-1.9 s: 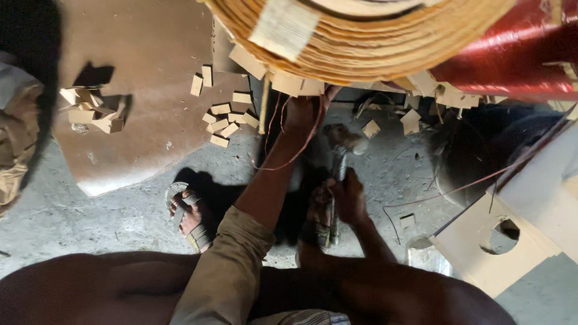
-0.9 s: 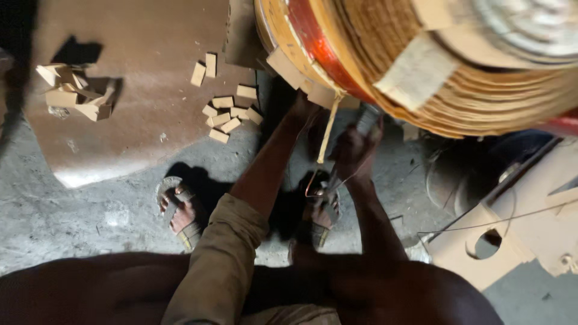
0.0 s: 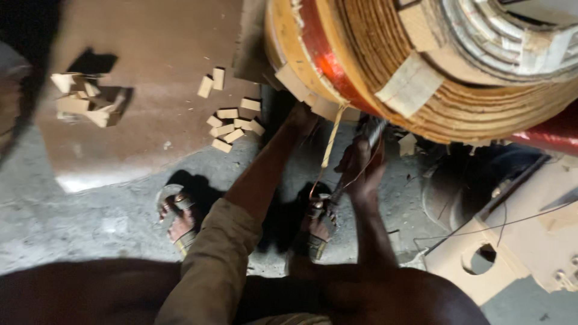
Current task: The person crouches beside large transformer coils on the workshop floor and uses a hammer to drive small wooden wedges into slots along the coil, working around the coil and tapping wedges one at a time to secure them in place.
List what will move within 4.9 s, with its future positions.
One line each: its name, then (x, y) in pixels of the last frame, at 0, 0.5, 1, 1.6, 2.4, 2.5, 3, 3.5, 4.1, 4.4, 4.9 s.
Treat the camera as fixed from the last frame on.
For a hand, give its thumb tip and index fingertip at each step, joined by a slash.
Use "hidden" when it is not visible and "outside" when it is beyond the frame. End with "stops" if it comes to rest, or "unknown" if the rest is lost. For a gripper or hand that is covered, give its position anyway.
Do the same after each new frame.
metal-handled hammer: (365, 144) (359, 148) (366, 146) (361, 141) (371, 151) (364, 130) (372, 138) (368, 130) (367, 130) (366, 129) (386, 148)
left hand: (331, 103)/(334, 88) (330, 99)/(330, 83) (329, 105)/(326, 84) (327, 87)/(337, 78) (340, 86)/(338, 71) (337, 87)/(336, 70) (333, 88)/(334, 73) (349, 88)/(344, 78) (349, 89)/(342, 81) (346, 94)/(341, 88) (351, 90)/(345, 80)
right hand: (362, 143)/(363, 133) (366, 141)/(358, 148) (362, 139)/(359, 138) (356, 144)/(351, 148) (358, 139)/(355, 145) (355, 139)/(352, 144) (354, 132)/(351, 132) (365, 133)/(361, 141) (367, 136)/(360, 144) (362, 133)/(359, 138) (370, 148)/(366, 149)

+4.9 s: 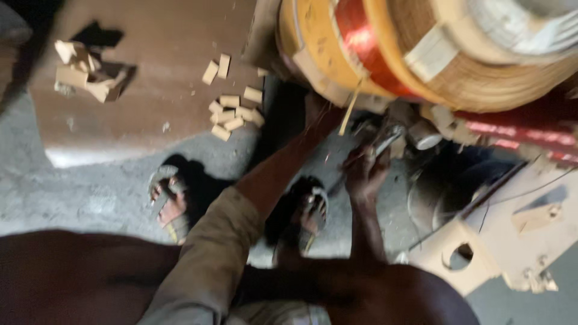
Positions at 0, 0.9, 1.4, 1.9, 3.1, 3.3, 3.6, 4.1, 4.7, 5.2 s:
metal-handled hammer: (375, 150) (362, 134) (379, 148) (371, 144) (364, 149) (378, 153) (378, 150) (332, 192) (297, 202) (291, 203)
left hand: (345, 94)/(339, 84) (345, 89)/(340, 81) (344, 96)/(341, 91) (338, 101)/(337, 88) (358, 102)/(355, 100) (353, 101)/(354, 102) (352, 106)/(353, 97) (332, 97)/(335, 83) (311, 94)/(323, 87) (310, 91)/(325, 87)
right hand: (360, 148)/(355, 150) (368, 141)/(358, 138) (366, 140)/(364, 140) (364, 142)/(358, 140) (375, 146)/(367, 150) (373, 144)/(364, 160) (380, 138)/(367, 143) (333, 199)/(324, 200) (287, 205)/(287, 210) (280, 209)/(283, 214)

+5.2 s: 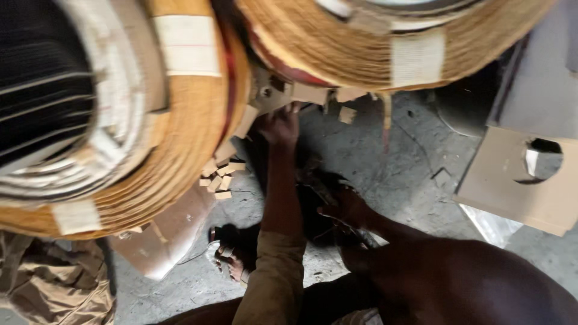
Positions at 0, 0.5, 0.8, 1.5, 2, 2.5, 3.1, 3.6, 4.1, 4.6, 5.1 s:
metal-handled hammer: (329, 197) (332, 192) (331, 188) (330, 203) outside outside outside outside outside outside outside
left hand: (263, 103)/(272, 90) (278, 111)/(271, 102) (277, 97)/(271, 89) (282, 228)/(276, 226) outside outside unknown
right hand: (320, 210)/(330, 209) (323, 205)/(332, 206) (323, 206)/(333, 206) (330, 214)/(338, 190) outside outside outside unknown

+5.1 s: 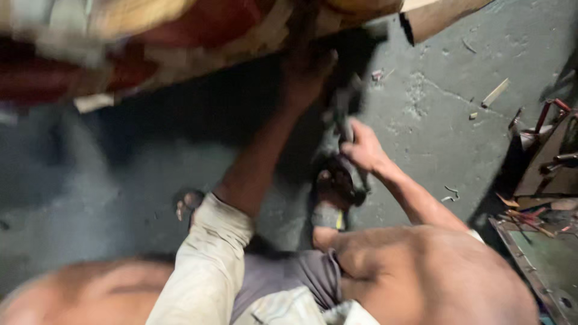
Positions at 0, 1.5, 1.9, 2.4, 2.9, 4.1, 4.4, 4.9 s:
metal-handled hammer: (346, 134) (346, 84) (336, 124) (296, 111) (298, 114) (302, 118) (310, 142) (323, 143)
left hand: (334, 57)/(318, 22) (265, 96)/(266, 82) (263, 89)/(255, 63) (270, 90)/(254, 48) (269, 91)/(252, 48) (280, 77)/(276, 58) (278, 49)/(280, 6) (272, 46)/(271, 26)
right hand: (344, 153)/(341, 141) (338, 104)/(351, 85) (334, 125)/(315, 128) (294, 102)/(282, 112) (296, 97)/(285, 110) (310, 99)/(289, 118) (309, 128)/(300, 139) (316, 142)/(312, 133)

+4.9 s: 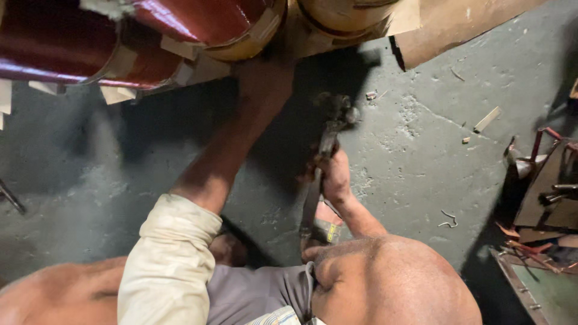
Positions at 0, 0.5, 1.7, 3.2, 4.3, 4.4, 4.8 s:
metal-handled hammer: (322, 158) (332, 166) (333, 116) (349, 102) (377, 94) (358, 101) (357, 100)
left hand: (282, 70)/(283, 53) (302, 91)/(300, 76) (316, 69)/(318, 51) (325, 79)/(328, 67) (324, 72)/(322, 64) (324, 71)/(320, 62) (332, 77)/(329, 65)
right hand: (316, 156)/(313, 148) (319, 183)/(323, 174) (327, 105)/(332, 106) (350, 97)/(347, 100) (367, 90)/(360, 91) (372, 90)/(360, 94) (368, 94)/(359, 92)

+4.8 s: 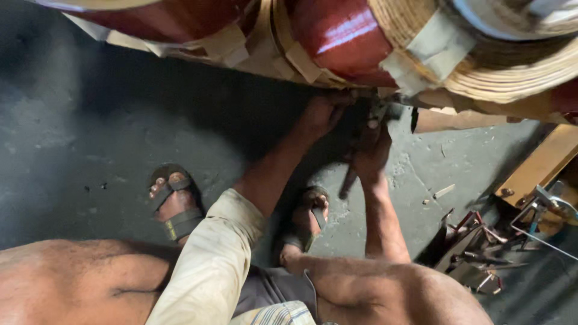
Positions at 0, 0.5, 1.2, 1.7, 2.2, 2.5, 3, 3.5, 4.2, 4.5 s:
metal-handled hammer: (368, 137) (372, 143) (382, 142) (405, 146) (373, 135) (404, 147) (379, 134) (385, 140) (386, 131) (379, 132)
left hand: (349, 103)/(351, 91) (352, 97)/(353, 82) (357, 97)/(357, 80) (357, 98)/(359, 87) (360, 98)/(357, 81) (363, 100)/(364, 83) (366, 95)/(365, 83) (368, 96)/(364, 87) (365, 95)/(361, 78) (371, 95)/(365, 85)
right hand: (380, 138)/(371, 130) (375, 135)/(369, 132) (389, 139)/(380, 135) (392, 140)/(381, 139) (387, 132)/(378, 128) (386, 137)/(382, 135) (379, 136)/(376, 134) (380, 134)/(375, 131) (392, 129)/(382, 132) (384, 135)/(382, 132)

